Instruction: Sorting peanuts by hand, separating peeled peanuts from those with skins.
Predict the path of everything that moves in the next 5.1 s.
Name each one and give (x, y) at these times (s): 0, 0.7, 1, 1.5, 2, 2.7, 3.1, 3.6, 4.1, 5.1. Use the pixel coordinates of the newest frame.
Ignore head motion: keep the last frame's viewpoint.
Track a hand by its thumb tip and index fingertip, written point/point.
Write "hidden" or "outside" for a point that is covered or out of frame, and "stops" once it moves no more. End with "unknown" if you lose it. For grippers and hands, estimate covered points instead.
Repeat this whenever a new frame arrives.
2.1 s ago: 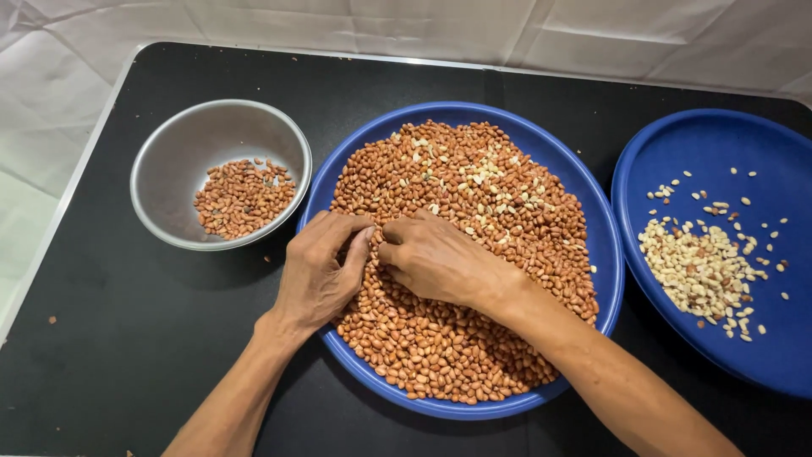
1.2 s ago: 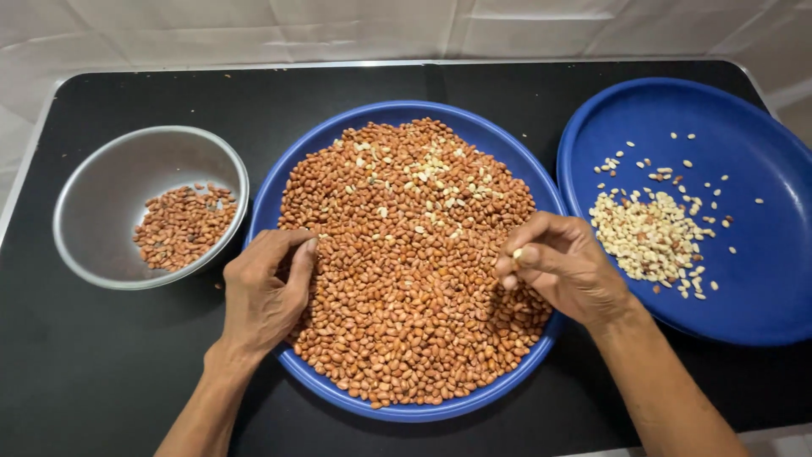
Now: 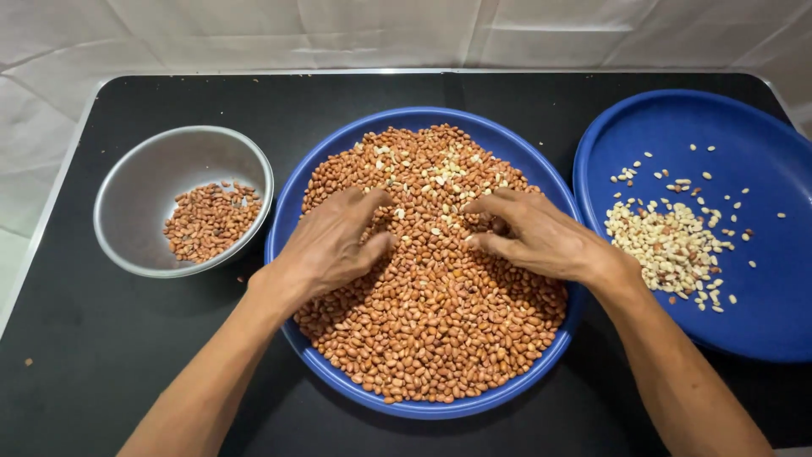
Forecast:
left hand: (386, 236)/(390, 208) (429, 289)/(449, 232) (405, 280)/(436, 253) (360, 252)/(364, 242) stops
right hand: (463, 234)/(461, 216) (465, 285)/(430, 247) (496, 269)/(471, 270) (517, 305)/(492, 285) (510, 312)/(510, 295) (537, 304)/(534, 300) (498, 306)/(493, 299) (648, 242)/(649, 233) (474, 294)/(460, 280) (479, 295)/(469, 278)

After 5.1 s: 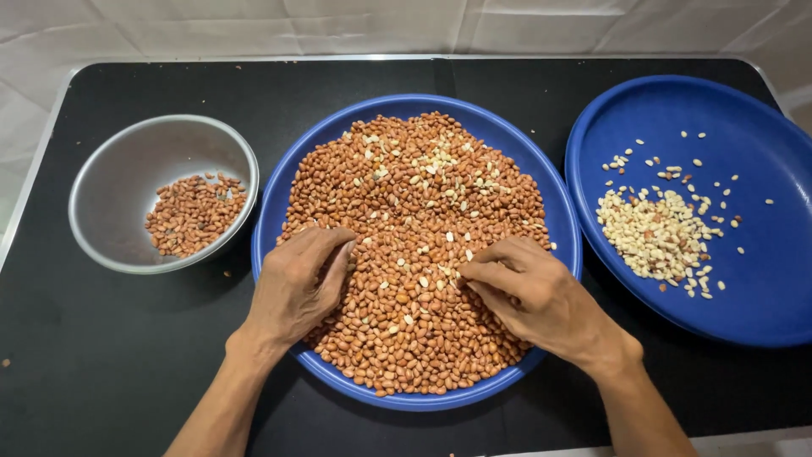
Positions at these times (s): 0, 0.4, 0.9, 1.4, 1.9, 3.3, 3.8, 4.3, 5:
left hand: (351, 250)/(354, 237) (350, 250)/(353, 239) (349, 250)/(352, 243) (350, 251)/(353, 243) (350, 250)/(353, 243) (356, 257)/(358, 249) (380, 326)/(384, 327) (399, 317)/(395, 313) (385, 302)/(380, 295)
right hand: (470, 287)/(460, 270) (465, 280)/(461, 269) (419, 319)/(419, 306) (406, 312)/(404, 320) (380, 334)/(389, 345) (588, 256)/(581, 248) (605, 261)/(595, 259) (457, 313)/(453, 304) (474, 303)/(472, 292)

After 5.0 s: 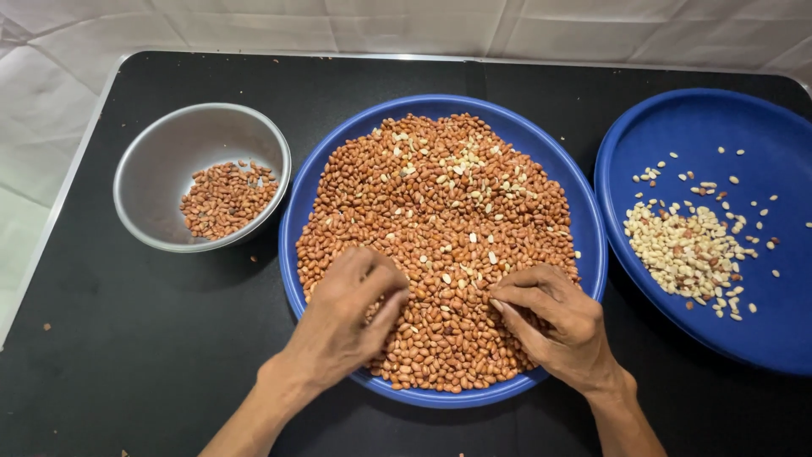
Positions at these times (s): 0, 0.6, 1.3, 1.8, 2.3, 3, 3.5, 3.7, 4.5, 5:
left hand: (406, 297)/(402, 289) (409, 310)/(403, 306) (415, 300)/(420, 304) (296, 217)/(300, 213) (374, 267)/(373, 260) (363, 261)/(367, 252) stops
right hand: (494, 304)/(493, 294) (492, 303)/(492, 295) (494, 304)/(494, 293) (493, 303)/(494, 294) (426, 330)/(429, 325) (412, 335)/(423, 344) (450, 330)/(455, 322) (457, 305)/(441, 313) (533, 338)/(544, 324) (657, 253)/(649, 236)

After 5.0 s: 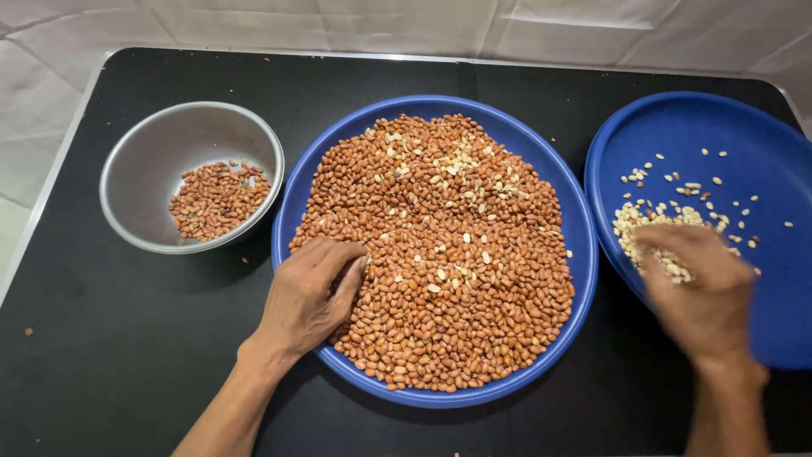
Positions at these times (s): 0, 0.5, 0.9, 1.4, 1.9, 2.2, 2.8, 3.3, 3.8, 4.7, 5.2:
right hand: (646, 252)/(638, 236) (459, 289)/(458, 288) (606, 253)/(597, 241) (483, 295)/(459, 270) (464, 286)/(457, 280) (480, 284)/(469, 286) (543, 272)/(533, 252) (505, 263)/(493, 259) (483, 283)/(473, 277) (501, 274)/(490, 259) (515, 269)/(507, 261)

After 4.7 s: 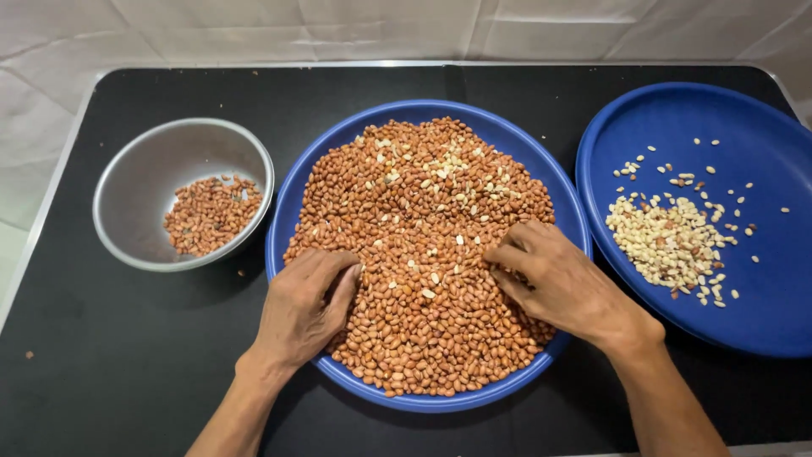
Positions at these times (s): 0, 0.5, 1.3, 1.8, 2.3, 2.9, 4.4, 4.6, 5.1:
right hand: (495, 275)/(483, 260) (507, 269)/(499, 262) (456, 281)/(447, 269) (503, 267)/(496, 247) (572, 251)/(560, 225) (434, 292)/(430, 290) (543, 305)/(544, 285) (536, 288)/(530, 267) (506, 324)/(488, 309)

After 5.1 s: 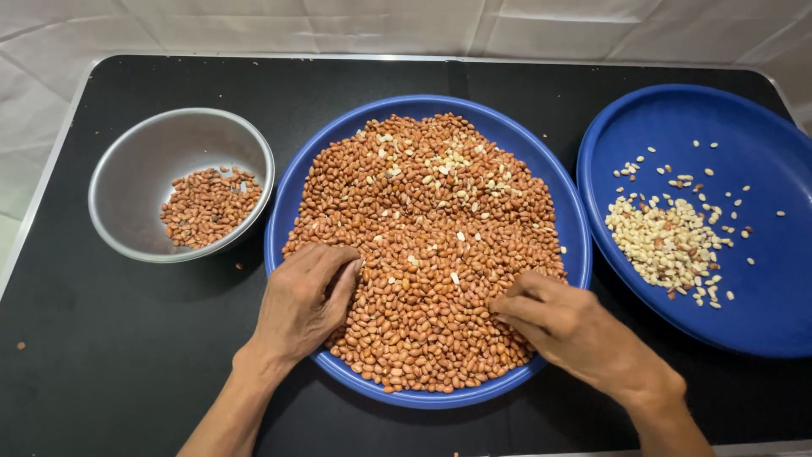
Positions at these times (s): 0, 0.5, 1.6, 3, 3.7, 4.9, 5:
right hand: (506, 323)/(488, 308) (529, 313)/(523, 304) (470, 289)/(469, 286) (464, 329)/(459, 315) (526, 296)/(508, 277) (503, 277)/(493, 269) (508, 275)/(497, 267)

